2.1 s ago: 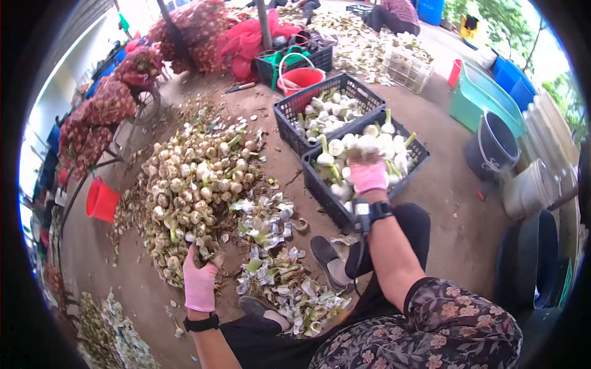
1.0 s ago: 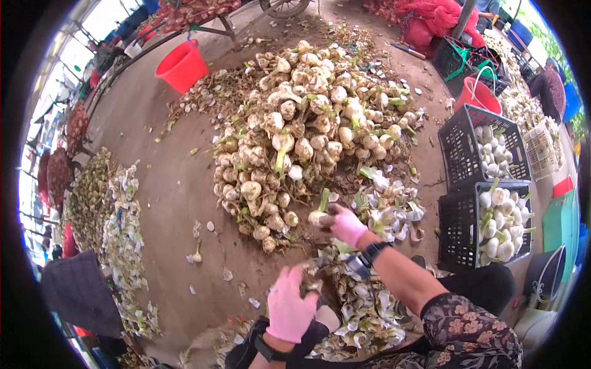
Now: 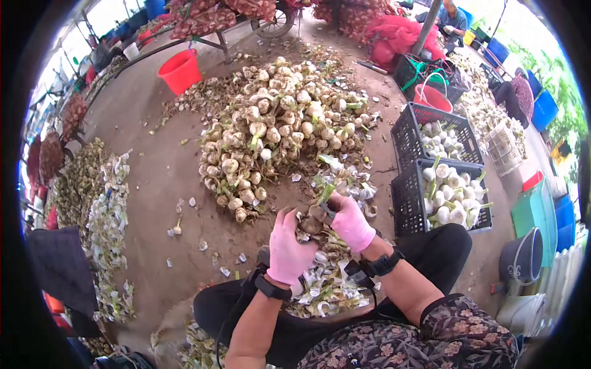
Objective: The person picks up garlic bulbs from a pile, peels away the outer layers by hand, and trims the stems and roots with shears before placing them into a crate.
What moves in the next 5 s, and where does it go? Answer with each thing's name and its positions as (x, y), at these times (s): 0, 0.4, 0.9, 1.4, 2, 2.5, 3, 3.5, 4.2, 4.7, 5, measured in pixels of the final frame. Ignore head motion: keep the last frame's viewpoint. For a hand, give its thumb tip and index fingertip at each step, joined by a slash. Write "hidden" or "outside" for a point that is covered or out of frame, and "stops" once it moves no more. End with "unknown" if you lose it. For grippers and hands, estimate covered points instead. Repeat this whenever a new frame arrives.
garlic bulb with green stem: (311, 222) (306, 223) (304, 226) (317, 231) (316, 230) (322, 231) hidden hidden hidden hidden hidden
garlic bulb with long green stem: hidden hidden hidden hidden hidden hidden hidden (296, 137) (311, 209) (306, 215) (305, 209)
small dark cutting tool: (327, 213) (331, 219) (331, 222) (331, 227) (330, 233) hidden hidden hidden (328, 198) (330, 208) (331, 213)
left hand: (314, 239)/(304, 210) (311, 235)/(302, 216) (312, 233)/(307, 217) (322, 246)/(313, 219) (316, 233)/(315, 221) (325, 238)/(316, 222) (320, 234)/(314, 227) (310, 228)/(303, 218) (315, 224)/(300, 198) (313, 222)/(300, 201) (309, 214)/(299, 201)
right hand: (312, 212)/(313, 209) (321, 219)/(319, 213) (334, 221)/(325, 213) (342, 227)/(334, 203) (336, 231)/(330, 219) (346, 234)/(332, 214) (419, 148)/(417, 143) (293, 145)/(294, 141) (314, 202)/(313, 191) (324, 207)/(318, 199) (331, 212)/(322, 204)

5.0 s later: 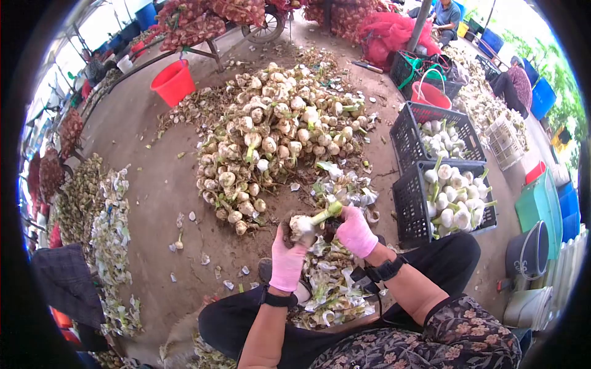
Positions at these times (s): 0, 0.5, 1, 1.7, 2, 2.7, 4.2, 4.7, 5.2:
garlic bulb with long green stem: (302, 226) (317, 238) (317, 232) (323, 246) (317, 234) (321, 240) (321, 237) (319, 240) (335, 251)
small dark cutting tool: (330, 228) (335, 228) (340, 228) (344, 227) (346, 227) (336, 235) (344, 232) (339, 240) (337, 223)
left hand: (306, 232)/(296, 218) (324, 250)/(313, 225) (325, 243)/(314, 224) (306, 238)/(322, 233) (307, 235)/(314, 225) (312, 238)/(319, 228) (318, 240)/(317, 227) (319, 242)/(317, 230) (325, 252)/(332, 235)
right hand: (329, 227)/(320, 218) (347, 210)/(336, 197) (343, 232)/(331, 214) (343, 221)/(334, 211) (345, 226)/(333, 210) (337, 228)/(334, 214) (349, 233)/(332, 223) (348, 241)/(334, 229) (342, 224)/(338, 217)

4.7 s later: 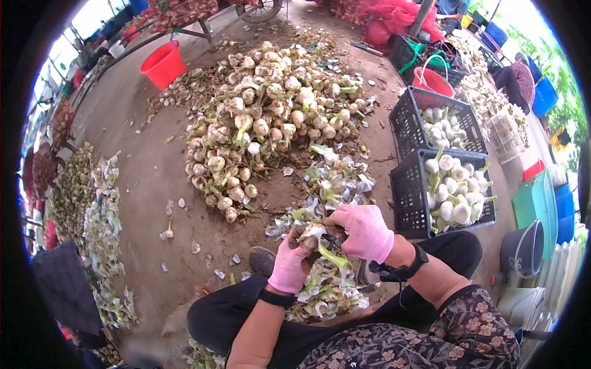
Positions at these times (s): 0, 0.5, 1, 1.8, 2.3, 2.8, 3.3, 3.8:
garlic bulb with long green stem: (312, 235) (329, 248) (319, 235) (323, 240) (328, 238) (426, 143) hidden hidden
large garlic bulb with thick stem: hidden hidden hidden hidden hidden hidden (256, 117) (265, 188)
small dark cutting tool: (334, 235) (332, 215) (339, 214) (349, 214) hidden hidden hidden hidden
left hand: (312, 237)/(311, 223) (319, 250)/(326, 230) (326, 246)/(312, 225) (330, 250)/(320, 229) (333, 249)/(324, 224) (319, 245)/(318, 230) (298, 240)/(297, 228) (281, 236)/(265, 215)
right hand: (344, 236)/(328, 223) (337, 215)/(333, 208) (326, 242)/(318, 211) (354, 223)/(347, 207) (341, 229)/(334, 211) (420, 149)/(418, 140) (261, 132)/(254, 118) (273, 186)/(270, 178)

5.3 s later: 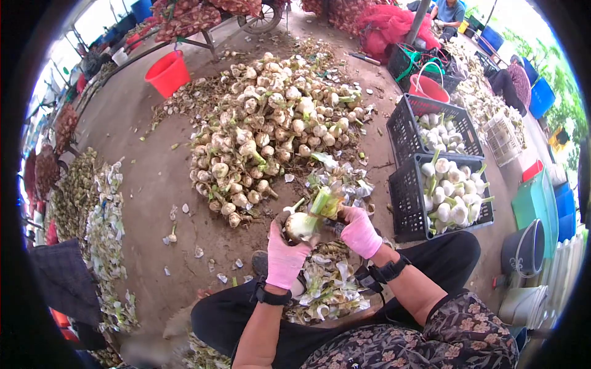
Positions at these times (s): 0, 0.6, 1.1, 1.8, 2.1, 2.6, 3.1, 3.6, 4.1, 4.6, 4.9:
large garlic bulb with thick stem: (301, 226) (322, 238) (317, 231) (327, 240) (337, 228) hidden hidden hidden hidden hidden hidden
garlic bulb with short green stem: hidden hidden hidden hidden hidden hidden hidden hidden (270, 159) (278, 193) (277, 192)
left hand: (310, 233)/(291, 214) (327, 254)/(316, 222) (319, 242)/(313, 221) (320, 246)/(323, 223) (337, 246)/(325, 218) (331, 251)/(326, 235) (314, 248)/(311, 233) (308, 252)/(306, 238) (305, 243)/(301, 228) (312, 249)/(306, 237) (315, 245)/(308, 230)
right hand: (329, 229)/(319, 215) (347, 203)/(344, 186) (351, 234)/(336, 218) (356, 226)/(344, 210) (341, 239)/(334, 212) (396, 184)/(397, 176) (290, 207)/(290, 200) (340, 135)/(338, 130) (275, 161)/(274, 151) (300, 211)/(296, 207) (281, 196)/(275, 181)

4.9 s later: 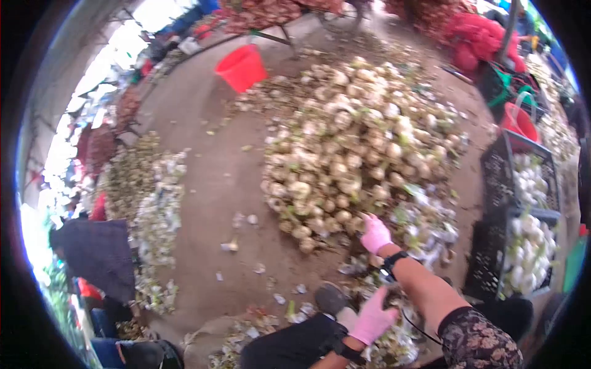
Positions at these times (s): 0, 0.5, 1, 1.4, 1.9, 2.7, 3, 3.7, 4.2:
garlic bulb with short green stem: (361, 224) (375, 270) (393, 284) (380, 279) (386, 290) (394, 296) (391, 298) (398, 303) (409, 320)
small dark cutting tool: hidden hidden hidden hidden (426, 292) (427, 308) (421, 308) (435, 316) (432, 301)
left hand: (395, 306)/(391, 287) (373, 296)/(357, 268) (391, 316)/(374, 289) (378, 312)/(370, 281) (369, 294)/(388, 281) (408, 324)/(397, 287) (397, 321)/(397, 288) (399, 316)/(401, 289) (418, 335)/(419, 303)
right hand: (366, 234)/(362, 215) (384, 269)/(382, 247) (411, 278)/(404, 268) (417, 287)/(413, 269) (421, 288)/(418, 274) (432, 304)/(423, 295) (426, 311)/(416, 301) (432, 316)/(430, 301) (438, 295)/(438, 289)

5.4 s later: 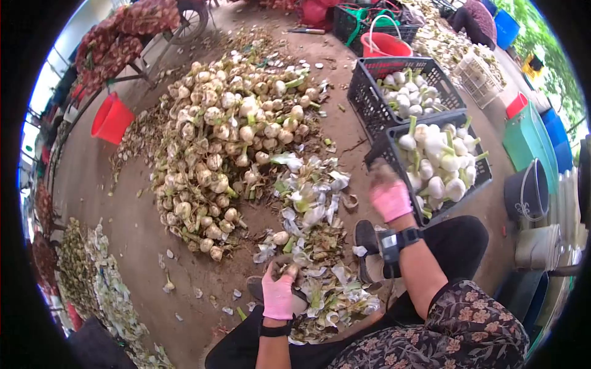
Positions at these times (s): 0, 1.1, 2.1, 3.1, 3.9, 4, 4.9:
garlic bulb with brownish skin: (251, 176) (260, 265) (262, 280) (265, 289) (282, 287) (276, 292) (280, 295)
small dark cutting tool: hidden hidden hidden hidden (298, 264) (293, 270) (306, 279)
left hand: (294, 270)/(290, 258) (277, 273)/(253, 254) (270, 288)/(247, 271) (275, 294)/(262, 272) (280, 287)/(274, 267) (294, 286)/(269, 268) (291, 300)/(278, 269)
right hand: (386, 170)/(380, 163) (276, 263)/(265, 251) (276, 269)/(266, 252) (305, 271)/(278, 262) (301, 265)/(280, 250) (298, 268)/(280, 256) (299, 280)/(286, 268)

